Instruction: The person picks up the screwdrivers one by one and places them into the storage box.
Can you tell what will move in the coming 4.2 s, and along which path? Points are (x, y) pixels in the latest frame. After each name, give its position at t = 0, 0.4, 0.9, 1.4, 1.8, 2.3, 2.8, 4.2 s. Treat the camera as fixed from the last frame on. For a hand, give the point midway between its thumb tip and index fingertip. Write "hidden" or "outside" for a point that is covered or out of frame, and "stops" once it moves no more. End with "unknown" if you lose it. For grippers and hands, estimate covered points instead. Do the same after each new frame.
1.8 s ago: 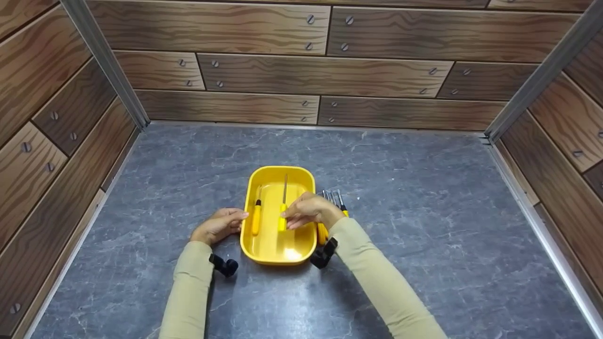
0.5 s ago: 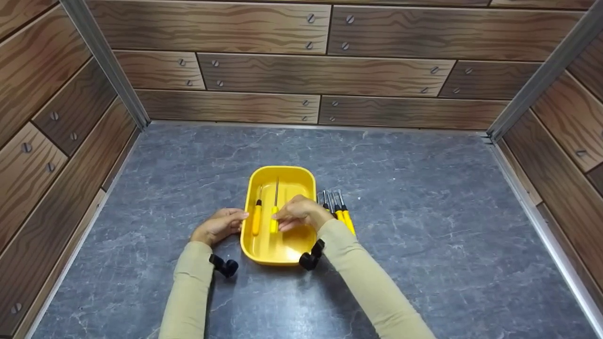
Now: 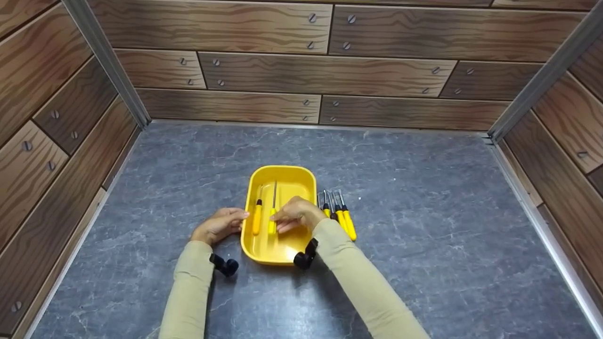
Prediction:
long-shaft screwdriver with all-yellow handle: (273, 210) (273, 212) (272, 214) (271, 217) (269, 218) (266, 219) stops
right hand: (282, 223) (281, 224) (280, 225) (278, 229) (277, 230) (275, 231) (275, 228) (307, 208)

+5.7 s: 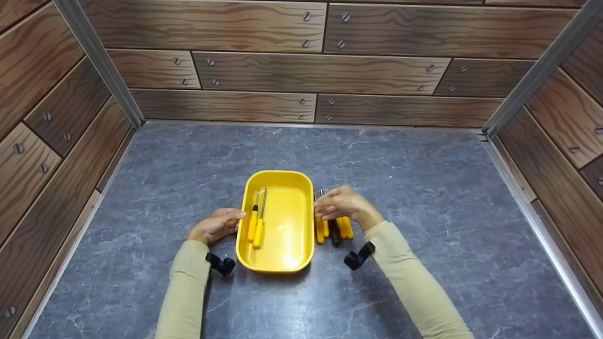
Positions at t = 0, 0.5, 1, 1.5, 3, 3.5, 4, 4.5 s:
right hand: (323, 208) (328, 209) (337, 211) (345, 213) (354, 224) stops

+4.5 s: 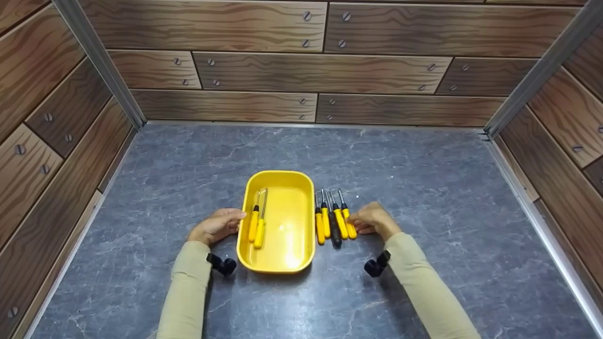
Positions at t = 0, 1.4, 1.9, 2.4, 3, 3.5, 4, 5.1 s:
short yellow screwdriver with black collar: (347, 214) (351, 213) (350, 212) (348, 213) (346, 210) (342, 208) (337, 206) (328, 204)
right hand: (357, 223) (359, 222) (359, 221) (357, 222) (355, 219) (351, 218) (347, 217) (337, 216)

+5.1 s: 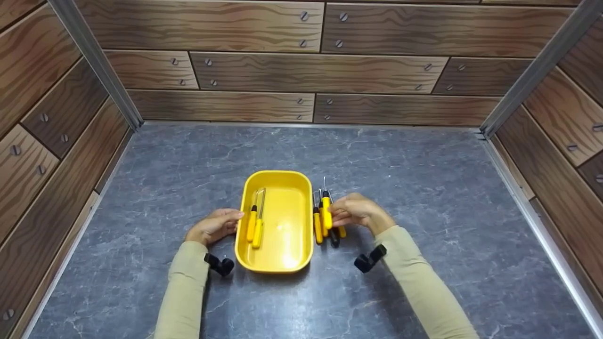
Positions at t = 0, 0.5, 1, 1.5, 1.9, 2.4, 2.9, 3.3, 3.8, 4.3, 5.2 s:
short yellow screwdriver with black collar: (326, 203) (323, 202) (319, 202) (315, 202) (311, 202) (308, 200) (302, 201) (299, 200) (292, 199) (287, 200) (277, 204)
right hand: (334, 215) (331, 214) (328, 215) (323, 214) (320, 214) (317, 213) (312, 214) (308, 213) (303, 213) (297, 213) (287, 217)

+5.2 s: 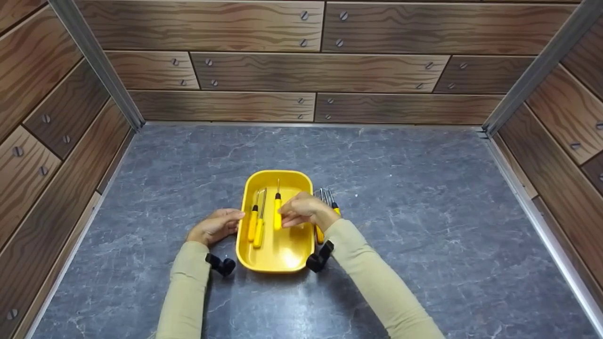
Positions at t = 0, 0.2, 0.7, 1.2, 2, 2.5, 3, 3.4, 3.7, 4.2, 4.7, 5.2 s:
short yellow screwdriver with black collar: (278, 203) (277, 205) (274, 204) (269, 206) (270, 207) (270, 209) (270, 210) stops

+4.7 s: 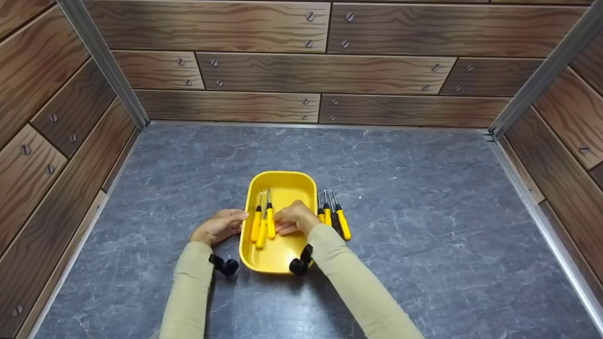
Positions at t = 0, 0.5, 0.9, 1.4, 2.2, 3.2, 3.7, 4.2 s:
right hand: (284, 223) (285, 223) (283, 229) (284, 228) (283, 225) (303, 216) (310, 214) (323, 213)

